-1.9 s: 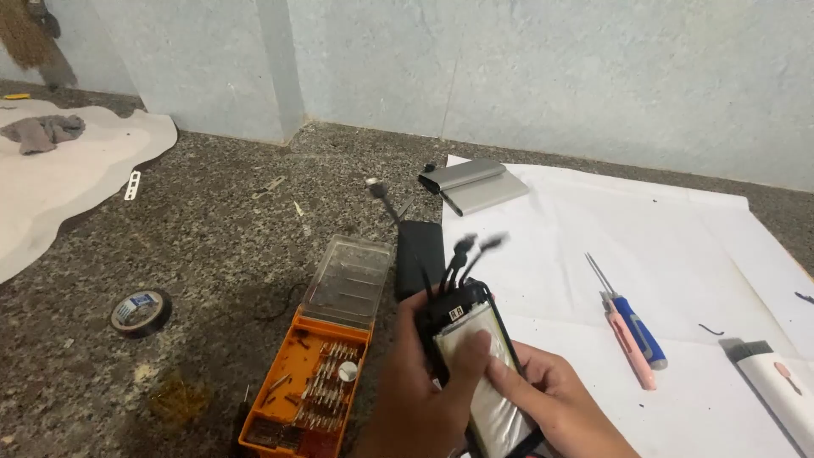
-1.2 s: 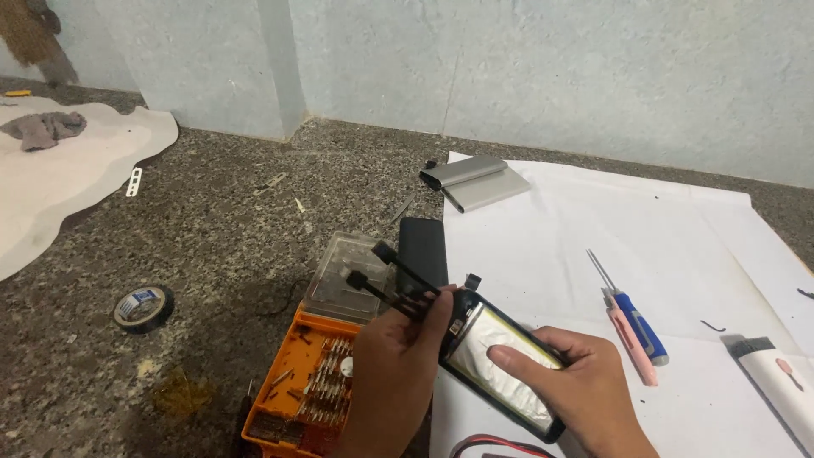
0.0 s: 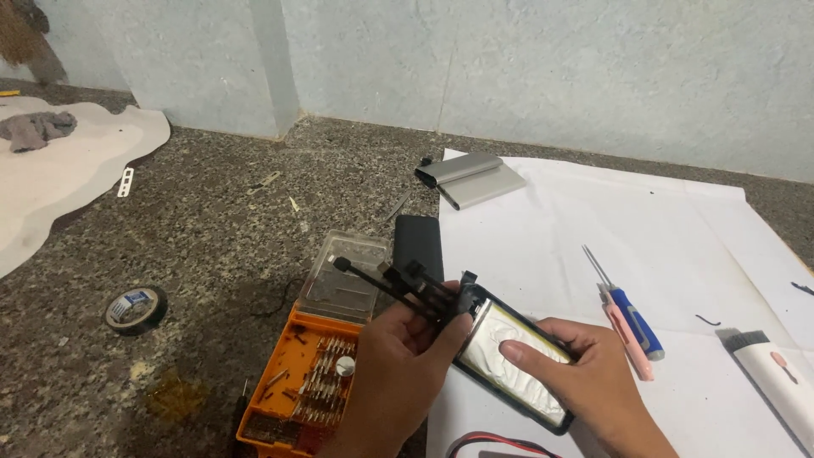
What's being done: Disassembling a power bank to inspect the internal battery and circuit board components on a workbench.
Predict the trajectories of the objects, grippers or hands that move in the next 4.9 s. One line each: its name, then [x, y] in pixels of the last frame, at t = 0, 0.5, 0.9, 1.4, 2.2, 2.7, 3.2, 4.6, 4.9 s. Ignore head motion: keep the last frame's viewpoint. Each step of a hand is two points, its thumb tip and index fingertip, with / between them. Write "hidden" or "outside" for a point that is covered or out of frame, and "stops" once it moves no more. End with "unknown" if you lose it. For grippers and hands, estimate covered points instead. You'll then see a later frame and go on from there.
left hand: [465, 319]/[459, 286] [466, 322]/[450, 281] [462, 319]/[409, 258] [462, 319]/[417, 260] [450, 304]/[459, 293] [486, 353]/[492, 302] [508, 377]/[499, 309] [421, 282]/[438, 289] [423, 279]/[439, 287]
right hand: [502, 346]/[502, 347] [500, 346]/[490, 327] [499, 347]/[482, 337] [499, 348]/[480, 344] [505, 339]/[485, 338] [508, 337]/[493, 335] [527, 311]/[551, 364] [500, 358]/[483, 325] [507, 359]/[493, 320]

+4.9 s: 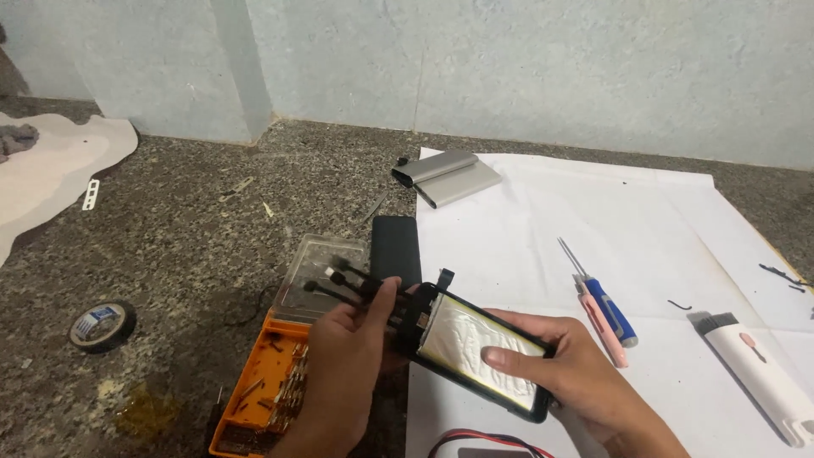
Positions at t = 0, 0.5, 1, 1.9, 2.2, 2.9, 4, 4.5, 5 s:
opened black power bank with silver battery and built-in cables: [476, 352] [512, 310] [506, 357] [468, 375] [460, 369] [463, 371] [431, 387] [371, 437] outside
small green circuit board: hidden [549, 384] [549, 384] [549, 384] [549, 384] [557, 364] [595, 315] [587, 344] outside
left hand: [395, 282]/[412, 289] [388, 284]/[397, 266] [512, 428]/[489, 329] [475, 427]/[469, 328] [460, 420]/[466, 324] [428, 397]/[472, 318] [421, 352]/[464, 369] [339, 413]/[413, 414] outside
right hand: [482, 358]/[469, 319] [537, 310]/[524, 288] [514, 355]/[504, 321] [555, 324]/[552, 316] [539, 358]/[513, 337] [550, 338]/[550, 327] [598, 299]/[602, 278] [566, 318]/[546, 299] outside

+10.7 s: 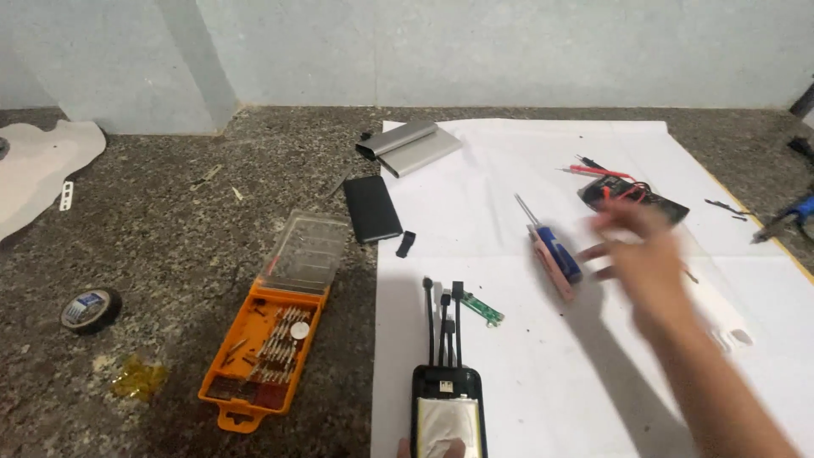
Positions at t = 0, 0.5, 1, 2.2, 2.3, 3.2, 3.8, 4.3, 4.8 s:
opened black power bank with silver battery and built-in cables: hidden [459, 427] [454, 402] [454, 401] [456, 403] [449, 395] stops
small green circuit board: [481, 308] [479, 300] [511, 284] [502, 367] [496, 372] [473, 377] [469, 391] [467, 391] [462, 388]
right hand: [595, 234]/[600, 205] [481, 307]/[471, 280] [510, 289]/[505, 266] [492, 356]/[485, 328] [486, 361]/[487, 336] [484, 363]/[496, 356] [484, 384]/[478, 378] [482, 380]/[475, 377] [486, 408]/[474, 378]

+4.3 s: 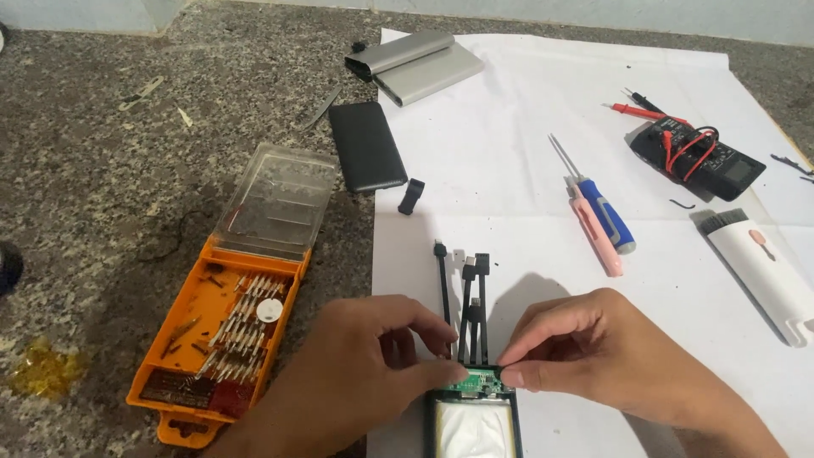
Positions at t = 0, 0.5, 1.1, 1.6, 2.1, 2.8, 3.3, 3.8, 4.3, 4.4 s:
small green circuit board: [480, 380] [473, 377] [483, 362] [483, 367] [496, 354] [502, 329] [486, 383] [485, 386] [479, 386] [478, 386]
left hand: [458, 373]/[453, 350] [451, 352]/[448, 348] [452, 367]/[446, 369] [458, 329]/[469, 312] [466, 334]/[471, 316] [501, 392]/[489, 351] [452, 390]/[457, 376] [458, 414]/[454, 393] [449, 405]/[445, 393] [444, 406]/[446, 394]
right hand: [506, 378]/[497, 373] [509, 413]/[494, 373] [524, 369]/[506, 364] [505, 402]/[496, 403] [494, 397]/[478, 369] [506, 335]/[502, 296] [513, 414]/[493, 395] [518, 412]/[518, 405] stops

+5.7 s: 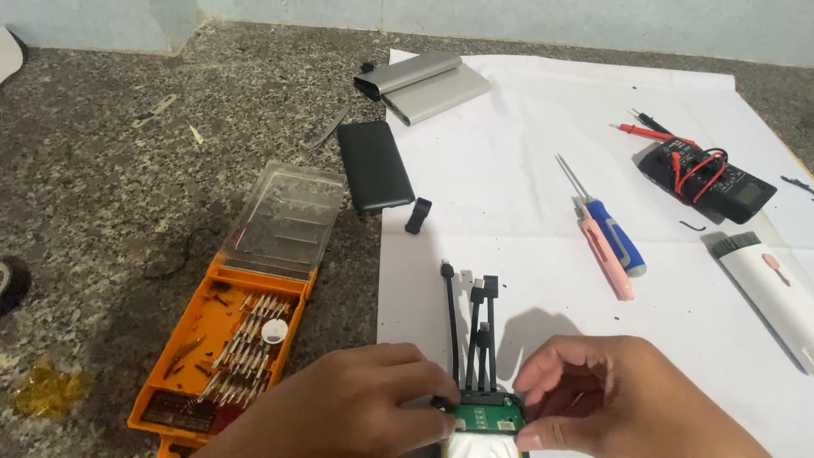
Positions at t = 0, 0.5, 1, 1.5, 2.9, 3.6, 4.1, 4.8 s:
small green circuit board: [486, 417] [483, 417] [478, 418] [476, 415] stops
left hand: [450, 430]/[443, 426] [437, 447]/[447, 418] [434, 417]/[452, 404] [426, 425]/[457, 403] [464, 421]/[461, 390] [457, 419]/[460, 396] [449, 407]/[461, 391] [440, 404]/[463, 380]
right hand: [519, 445]/[520, 410] [515, 441]/[501, 413] [515, 438]/[501, 418] [518, 434]/[506, 410] [495, 428]/[493, 411] [490, 415]/[497, 413] [485, 408]/[496, 414] [485, 406]/[497, 412]

